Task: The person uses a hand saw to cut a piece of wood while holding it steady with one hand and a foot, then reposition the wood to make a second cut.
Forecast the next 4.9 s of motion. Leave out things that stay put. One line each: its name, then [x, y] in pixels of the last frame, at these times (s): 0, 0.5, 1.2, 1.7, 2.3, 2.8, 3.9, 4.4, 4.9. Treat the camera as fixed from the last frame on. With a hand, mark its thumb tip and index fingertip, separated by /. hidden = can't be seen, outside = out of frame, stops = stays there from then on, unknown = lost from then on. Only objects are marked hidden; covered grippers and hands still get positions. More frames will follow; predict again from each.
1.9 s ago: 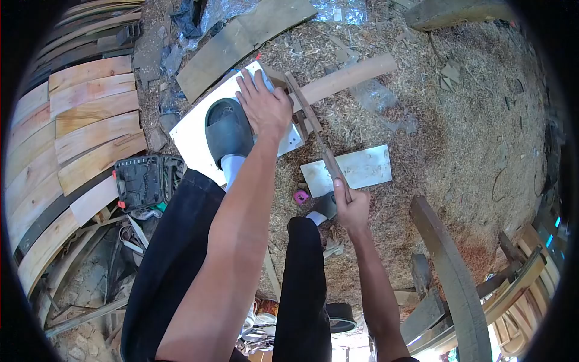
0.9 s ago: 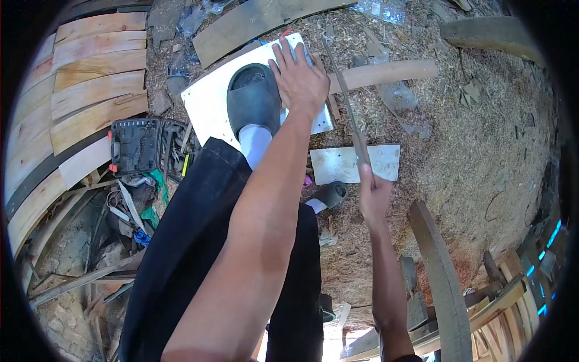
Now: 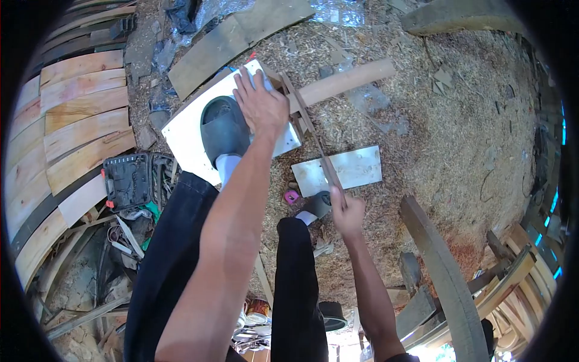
hand saw with wooden handle: [320, 152] [324, 157] [328, 167] [317, 147] [306, 118] [322, 148] [328, 121] [314, 136] [319, 142]
left hand: [271, 86]/[258, 67] [269, 91]/[257, 72] [271, 91]/[259, 74] [271, 91]/[258, 72] [269, 90]/[257, 73] [268, 87]/[258, 72] [275, 98]/[276, 93] [268, 87]/[244, 75] [269, 89]/[246, 74]
right hand: [331, 186]/[333, 196] [334, 193]/[333, 194] [335, 201]/[336, 213] [329, 180]/[331, 193] [313, 139]/[319, 156] [333, 178]/[336, 195] [335, 160]/[333, 173] [331, 176]/[328, 192] [334, 186]/[335, 200]

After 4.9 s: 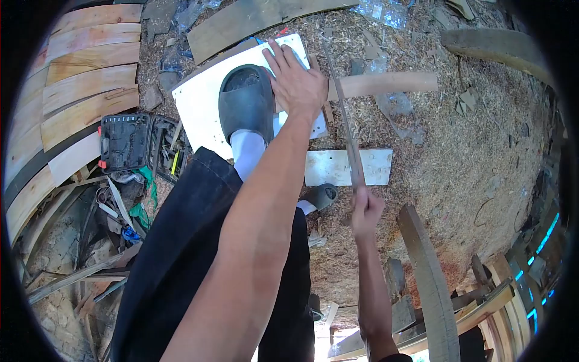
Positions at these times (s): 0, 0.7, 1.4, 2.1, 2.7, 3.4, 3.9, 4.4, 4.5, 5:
hand saw with wooden handle: [349, 138] [347, 150] [398, 181] [434, 115] [394, 57] [400, 67] [336, 113] [339, 119] [343, 143] [345, 121]
long light wooden slat: [348, 87] [350, 88] [352, 85] [335, 29] [322, 94] [335, 90] [345, 89] stops
left hand: [307, 69]/[285, 47] [309, 71]/[286, 47] [341, 81]/[331, 59] [322, 9]/[316, 9] [311, 96]/[322, 100] [306, 62]/[295, 41] [306, 66]/[294, 34] [304, 69]/[284, 41] [305, 68]/[283, 39] unknown
right hand: [358, 186]/[353, 200] [348, 195]/[344, 206] [390, 240]/[376, 249] [373, 138]/[401, 131] [382, 112]/[390, 106] [381, 121]/[390, 126] [338, 170]/[327, 189] [341, 162]/[337, 179] [347, 189]/[342, 216] [353, 163]/[349, 185]

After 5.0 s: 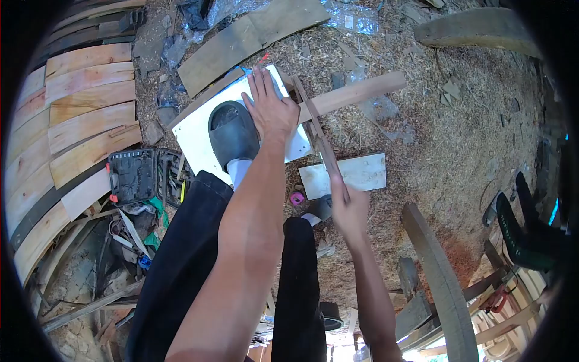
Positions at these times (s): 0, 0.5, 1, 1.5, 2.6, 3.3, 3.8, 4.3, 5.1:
hand saw with wooden handle: [322, 140] [308, 112] [312, 118] [341, 175] [312, 109] [311, 108] [298, 90] [328, 156] [314, 127]
right hand: [333, 176]/[335, 195] [314, 130]/[318, 149] [316, 133]/[321, 156] [355, 222]/[358, 252] [318, 126]/[318, 151] [315, 129]/[317, 148] [301, 108]/[303, 122] [340, 202]/[339, 216] [323, 157]/[327, 169]

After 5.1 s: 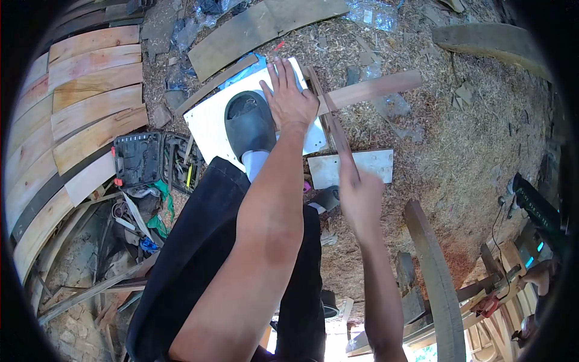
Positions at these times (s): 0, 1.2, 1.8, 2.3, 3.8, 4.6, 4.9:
hand saw with wooden handle: [335, 127] [349, 164] [354, 174] [341, 133] [349, 154] [352, 163] [319, 90]
right hand: [343, 158]/[344, 168] [359, 208]/[358, 233] [365, 217]/[359, 242] [349, 163]/[353, 192] [360, 198]/[359, 195] [363, 208]/[362, 237] [322, 103]/[329, 127]

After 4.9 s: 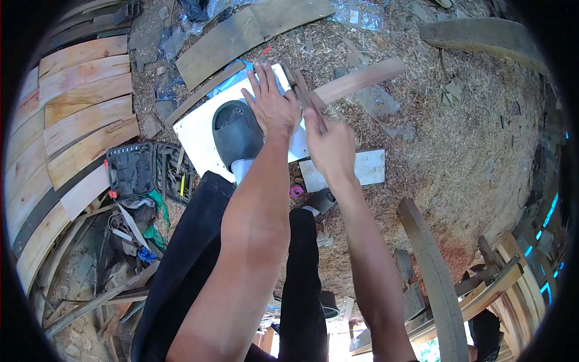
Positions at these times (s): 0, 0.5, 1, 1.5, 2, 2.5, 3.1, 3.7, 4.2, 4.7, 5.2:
hand saw with wooden handle: [304, 98] [339, 165] [310, 106] [301, 92] [343, 167] [307, 101] [301, 92] [313, 113] [344, 172] [302, 92] [312, 112]
right hand: [307, 111]/[316, 133] [355, 208]/[353, 226] [311, 120]/[313, 131] [307, 104]/[311, 115] [358, 217]/[354, 223] [314, 119]/[321, 140] [306, 99]/[318, 127] [316, 127]/[322, 144] [358, 215]/[359, 243] [309, 101]/[318, 126] [315, 130]/[322, 148]

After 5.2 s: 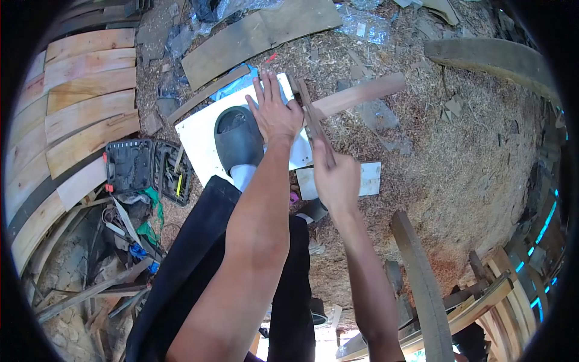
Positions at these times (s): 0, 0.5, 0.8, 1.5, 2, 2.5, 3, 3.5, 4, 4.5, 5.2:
hand saw with wooden handle: [314, 125] [337, 178] [303, 102] [313, 124] [340, 186] [301, 95] [339, 182] [304, 101] [327, 153] [317, 131] [306, 100]
right hand: [317, 143]/[321, 160] [349, 224]/[351, 256] [306, 112]/[318, 137] [316, 141]/[321, 157] [348, 229]/[351, 244] [301, 99]/[308, 115] [349, 226]/[351, 255] [305, 109]/[315, 128] [333, 184]/[337, 182] [323, 152]/[327, 174] [307, 104]/[314, 121]

